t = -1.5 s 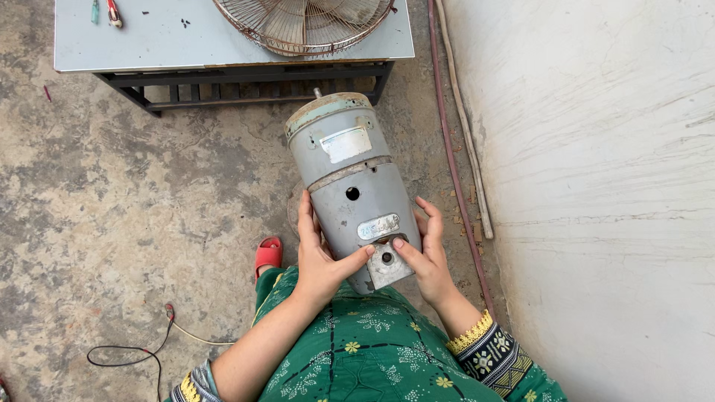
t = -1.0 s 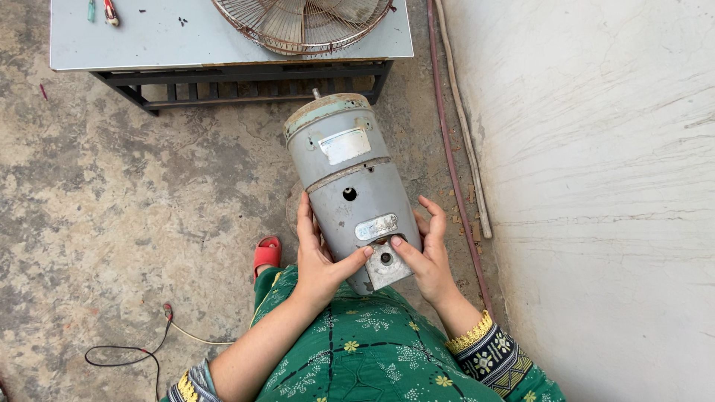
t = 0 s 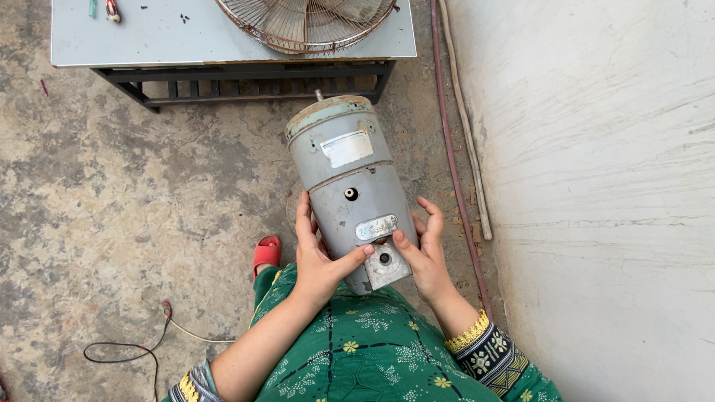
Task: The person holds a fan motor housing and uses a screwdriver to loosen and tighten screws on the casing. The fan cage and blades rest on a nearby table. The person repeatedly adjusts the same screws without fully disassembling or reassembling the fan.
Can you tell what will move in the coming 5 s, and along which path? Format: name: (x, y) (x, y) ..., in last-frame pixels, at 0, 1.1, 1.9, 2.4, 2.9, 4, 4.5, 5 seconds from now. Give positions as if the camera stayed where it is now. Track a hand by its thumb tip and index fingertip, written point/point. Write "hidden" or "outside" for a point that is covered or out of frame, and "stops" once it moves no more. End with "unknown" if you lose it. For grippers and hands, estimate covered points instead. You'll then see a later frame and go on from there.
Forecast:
left hand: (368, 250)/(307, 190) (351, 236)/(292, 163) (330, 129)/(310, 100) (332, 137)/(310, 100) (351, 227)/(297, 192) (358, 228)/(288, 193) (316, 129)/(305, 106) (334, 125)/(314, 100)
right hand: (398, 231)/(418, 199) (393, 166)/(412, 122) (360, 109)/(368, 75) (365, 120)/(379, 82) (377, 222)/(396, 179) (369, 217)/(402, 174) (382, 111)/(353, 97) (376, 106)/(349, 93)

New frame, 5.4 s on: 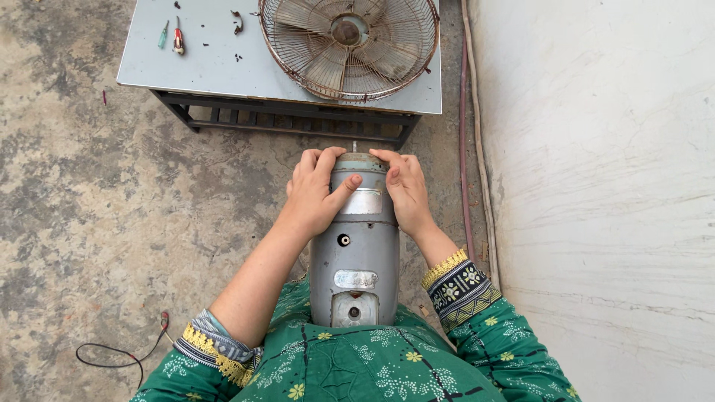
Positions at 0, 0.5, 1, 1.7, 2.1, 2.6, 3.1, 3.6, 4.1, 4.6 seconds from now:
gray fan motor housing: (355, 238) (356, 237) (349, 236) (336, 242) (339, 245) (337, 245) (340, 243) (343, 241) (349, 241) (344, 223)
left hand: (359, 179)/(341, 152) (367, 190)/(342, 151) (363, 188)/(342, 142) (352, 195)/(349, 155) (357, 191)/(338, 161) (352, 194)/(332, 166) (350, 193)/(328, 166) (351, 189)/(326, 161) (337, 171)/(333, 160) (360, 146)/(357, 124)
right hand: (392, 167)/(374, 152) (389, 171)/(376, 152) (370, 175)/(383, 146) (363, 186)/(379, 166) (375, 175)/(370, 165) (368, 180)/(366, 167) (364, 178)/(362, 165) (357, 180)/(360, 162) (381, 229)/(392, 191) (332, 307)/(361, 275)

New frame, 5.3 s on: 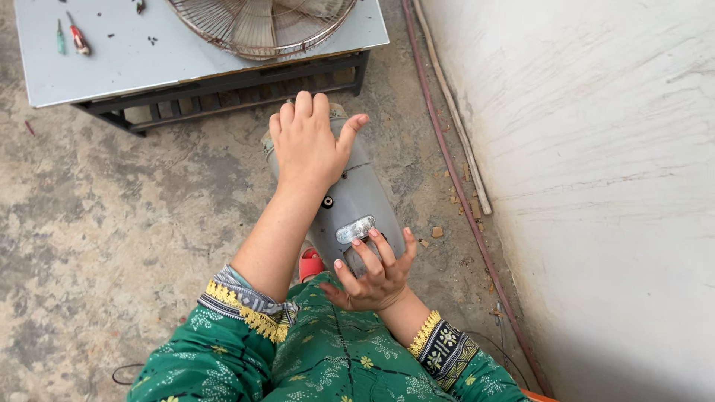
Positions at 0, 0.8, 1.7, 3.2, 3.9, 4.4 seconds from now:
gray fan motor housing: (340, 194) (359, 192) (346, 200) (346, 197) (344, 198) (338, 212)
left hand: (364, 118)/(323, 108) (292, 110)/(290, 93) (248, 147)/(293, 106) (388, 110)/(365, 88) (395, 121)/(358, 100) (394, 131)/(352, 103)
right hand: (321, 283)/(339, 262) (412, 255)/(434, 229) (392, 291)/(403, 266) (372, 270)/(387, 237) (384, 276)/(390, 244) (386, 260)/(395, 230)

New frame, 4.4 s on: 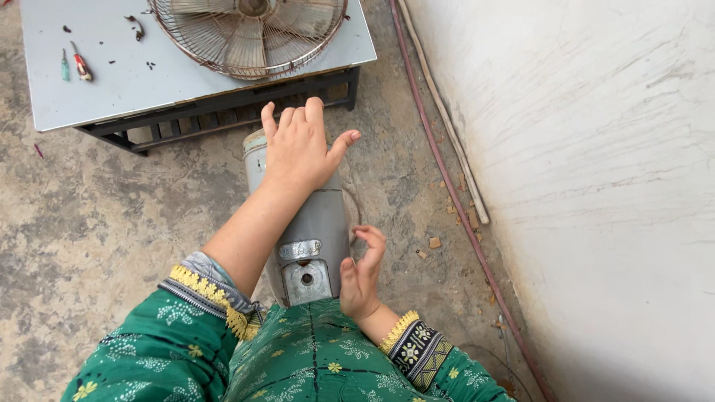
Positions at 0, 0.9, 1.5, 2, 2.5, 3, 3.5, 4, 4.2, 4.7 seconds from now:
gray fan motor housing: (297, 212) (347, 242) stops
red-handled screwdriver: (80, 63) (80, 63) (80, 63) (80, 63) (80, 63) (80, 63) (80, 63) (80, 63) (106, 68) (116, 73)
left hand: (356, 136)/(316, 112) (124, 295)/(79, 291) outside outside outside outside outside outside (21, 51)/(8, 40) (47, 66)/(38, 59)
right hand: (347, 259)/(361, 232) (358, 248)/(371, 214) (161, 316)/(169, 263) (73, 205)/(76, 135) (20, 68)/(29, 11) (19, 6)/outside (67, 58)/(93, 45) (117, 98)/(132, 83) (128, 102)/(144, 84) (137, 104)/(148, 85)

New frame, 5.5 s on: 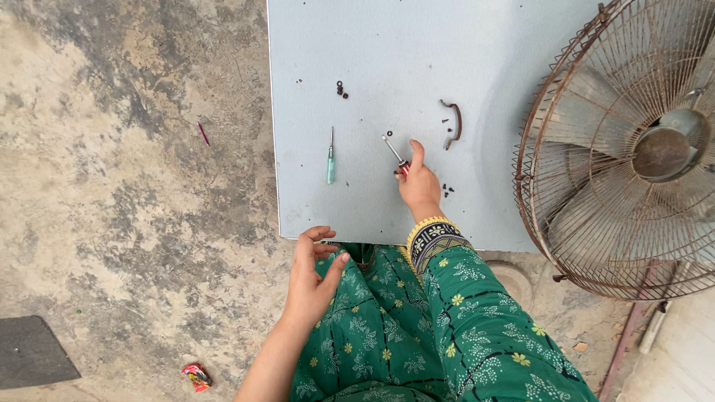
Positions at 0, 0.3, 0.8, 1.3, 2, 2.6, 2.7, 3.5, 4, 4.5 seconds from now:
red-handled screwdriver: (402, 165) (424, 189) (469, 333) outside outside outside outside outside outside outside
small dark screw: (391, 193) (393, 190) (406, 313) outside outside outside outside outside outside outside
left hand: (347, 257)/(327, 230) (360, 265)/(346, 236) (411, 357)/(418, 314) outside outside outside outside outside outside outside
right hand: (400, 177)/(416, 142) (396, 198)/(429, 168) (423, 345)/(468, 269) outside outside outside outside outside outside outside

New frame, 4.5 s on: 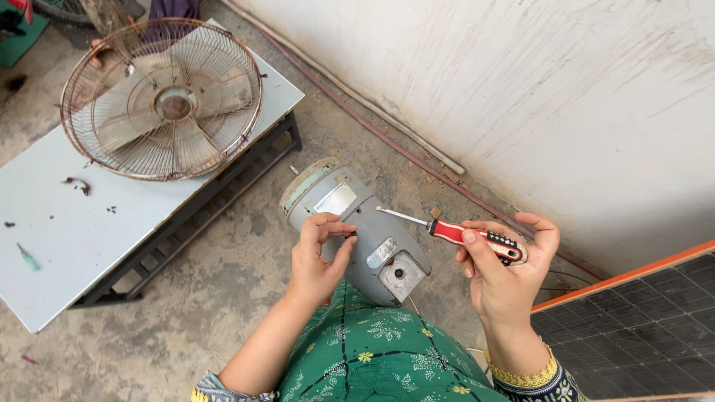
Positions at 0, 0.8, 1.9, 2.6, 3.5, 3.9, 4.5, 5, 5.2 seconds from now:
red-handled screwdriver: (449, 231) (434, 240) (412, 236) (364, 222) (360, 223) stops
left hand: (350, 239)/(334, 219) (332, 236)/(328, 226) (333, 242)/(316, 226) (332, 245)/(310, 220) (335, 246)/(313, 219) stops
right hand: (473, 236)/(518, 217) (457, 240)/(494, 218) (424, 242)/(471, 207) (364, 213)/(396, 166) (358, 214)/(387, 166) stops

